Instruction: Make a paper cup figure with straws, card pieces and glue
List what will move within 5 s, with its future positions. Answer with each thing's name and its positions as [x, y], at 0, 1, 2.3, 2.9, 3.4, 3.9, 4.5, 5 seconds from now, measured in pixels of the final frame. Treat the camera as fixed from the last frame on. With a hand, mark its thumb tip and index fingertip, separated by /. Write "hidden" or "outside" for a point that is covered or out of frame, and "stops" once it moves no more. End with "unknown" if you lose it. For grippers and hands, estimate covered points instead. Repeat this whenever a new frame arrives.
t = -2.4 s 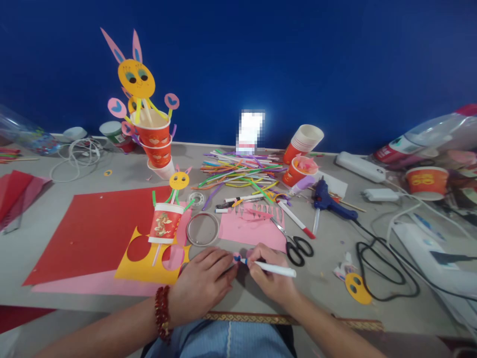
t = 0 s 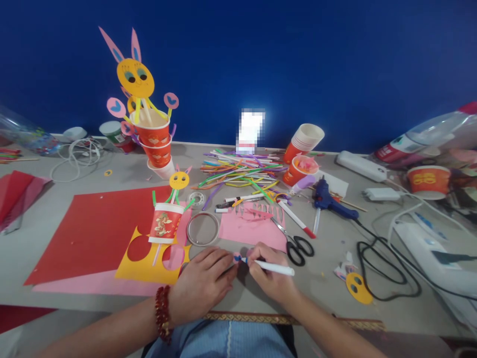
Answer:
white marker with blue tip: [267, 266] [287, 265] [282, 264] [284, 264] [286, 263] [286, 264] [282, 265] [280, 265]
left hand: [232, 284]/[240, 269] [246, 278]/[254, 261] stops
right hand: [252, 259]/[253, 267] [268, 257]/[268, 266] [266, 256]/[266, 264] [268, 256]/[268, 265] [270, 255]/[269, 264] [271, 255]/[270, 264] [267, 257]/[265, 265] [264, 257]/[263, 264]

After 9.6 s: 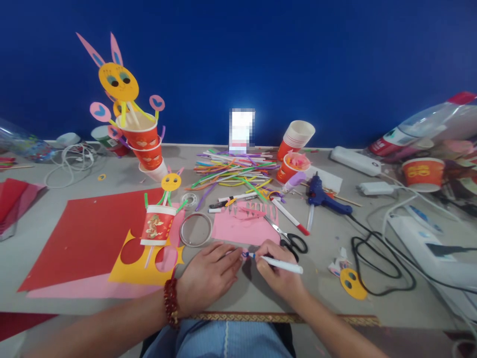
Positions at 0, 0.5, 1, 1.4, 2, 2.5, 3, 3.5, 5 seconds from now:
white marker with blue tip: [276, 263] [276, 262] [273, 264] [273, 264] [275, 264] [275, 263] [282, 262] [290, 267] [288, 259]
left hand: [238, 275]/[245, 259] [238, 276]/[245, 259] [238, 274]/[245, 259] [237, 274]/[243, 259] [238, 272]/[244, 259] [238, 273]/[244, 259] [238, 275]/[244, 260] [227, 263]/[233, 257] [248, 252]/[251, 248]
right hand: [260, 255]/[260, 264] [260, 256]/[259, 264] [258, 257]/[256, 264] [257, 256]/[256, 264] [258, 257]/[258, 265] [258, 257]/[259, 265] [266, 250]/[263, 254] [277, 254]/[268, 248] [273, 246]/[268, 258]

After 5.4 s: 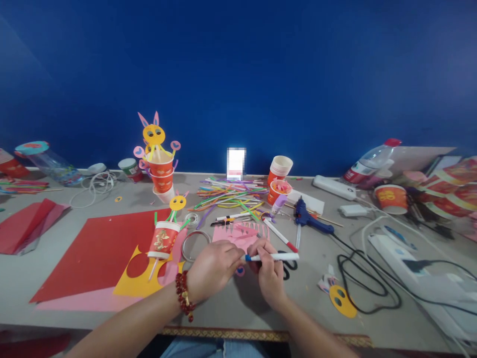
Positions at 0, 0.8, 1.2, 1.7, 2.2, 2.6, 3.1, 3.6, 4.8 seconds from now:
white marker with blue tip: [272, 257] [264, 257] [269, 263] [264, 260] [267, 259] [241, 235] [217, 213] stops
white and blue marker cap: hidden [236, 258] [240, 265] [236, 267] [223, 243] [215, 229] [208, 216] stops
roll of double-sided tape: [196, 247] [196, 247] [196, 247] [196, 247] [196, 247] [196, 247] [196, 247] [196, 247] [209, 248]
left hand: [246, 260]/[244, 264] [242, 259]/[241, 262] [249, 267]/[244, 272] [259, 282]/[245, 261] [256, 264]/[248, 261] [218, 209]/[216, 210] [230, 282]/[228, 269] [224, 270]/[226, 273] [204, 266]/[210, 266]
right hand: [258, 246]/[254, 260] [263, 240]/[257, 258] [269, 244]/[263, 266] [269, 241]/[264, 264] [270, 241]/[263, 257] [262, 239]/[257, 246] [249, 271]/[242, 270] [245, 267]/[241, 269] [233, 271]/[227, 262]

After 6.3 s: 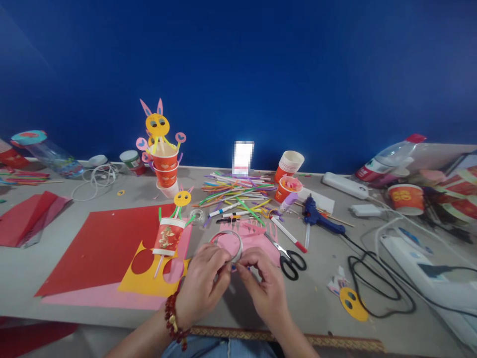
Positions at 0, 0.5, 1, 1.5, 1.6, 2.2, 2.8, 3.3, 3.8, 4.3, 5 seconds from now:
small pink card circle with blue heart: [234, 266] [234, 266] [237, 265] [242, 263] [243, 263] [243, 266] [243, 266] [239, 266] [244, 270] [257, 265] hidden
roll of double-sided tape: [226, 249] [211, 246] [204, 255] [204, 255] [204, 255] [204, 255] [204, 255] [204, 255] [204, 255] [204, 255] [218, 256]
small piece of white tape: hidden [267, 259] [256, 264] [251, 274] [248, 272] [245, 269] hidden hidden hidden hidden hidden
left hand: [226, 265]/[232, 268] [208, 261]/[213, 261] [236, 272]/[236, 271] [240, 265]/[237, 269] [242, 266]/[238, 269] [243, 269]/[241, 270] [241, 268]/[239, 271] [236, 266]/[235, 272] [239, 270]/[237, 275] [228, 269]/[233, 268] [217, 276]/[219, 276]
right hand: [241, 264]/[240, 272] [272, 258]/[271, 260] [264, 267]/[260, 273] [258, 278]/[258, 280] [255, 275]/[254, 279] [249, 269]/[251, 274] [250, 272]/[248, 274] [254, 274]/[259, 258] [246, 271]/[248, 279] [259, 265]/[262, 276] [250, 277]/[244, 269]

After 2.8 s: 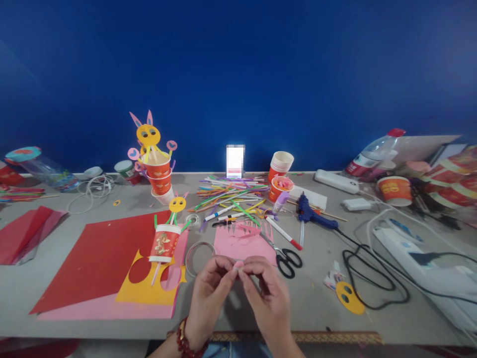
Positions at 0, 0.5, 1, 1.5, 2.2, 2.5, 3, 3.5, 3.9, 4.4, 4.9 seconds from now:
small pink card circle with blue heart: [238, 266] [234, 267] [239, 270] [252, 264] hidden hidden hidden hidden hidden [262, 275] [262, 275]
roll of double-sided tape: [200, 260] [200, 260] [200, 260] [200, 260] [213, 259] [216, 262] [216, 262] [217, 261] [202, 255] [206, 257] [206, 257]
left hand: [235, 269]/[233, 272] [230, 267]/[230, 273] [233, 271]/[232, 276] [223, 270]/[228, 270] [213, 279]/[214, 279] [216, 282]/[220, 283] [216, 281]/[220, 283] [215, 275]/[218, 283] [203, 264]/[206, 269] [240, 276]/[243, 268] [243, 273]/[249, 277]
right hand: [244, 272]/[241, 274] [247, 273]/[251, 257] [239, 271]/[242, 278] [252, 265]/[256, 275] [244, 277]/[239, 270] [230, 276]/[228, 276] [233, 274]/[232, 280] [231, 276]/[228, 283] [255, 269]/[253, 273] [273, 267]/[269, 267] [276, 270]/[272, 262]

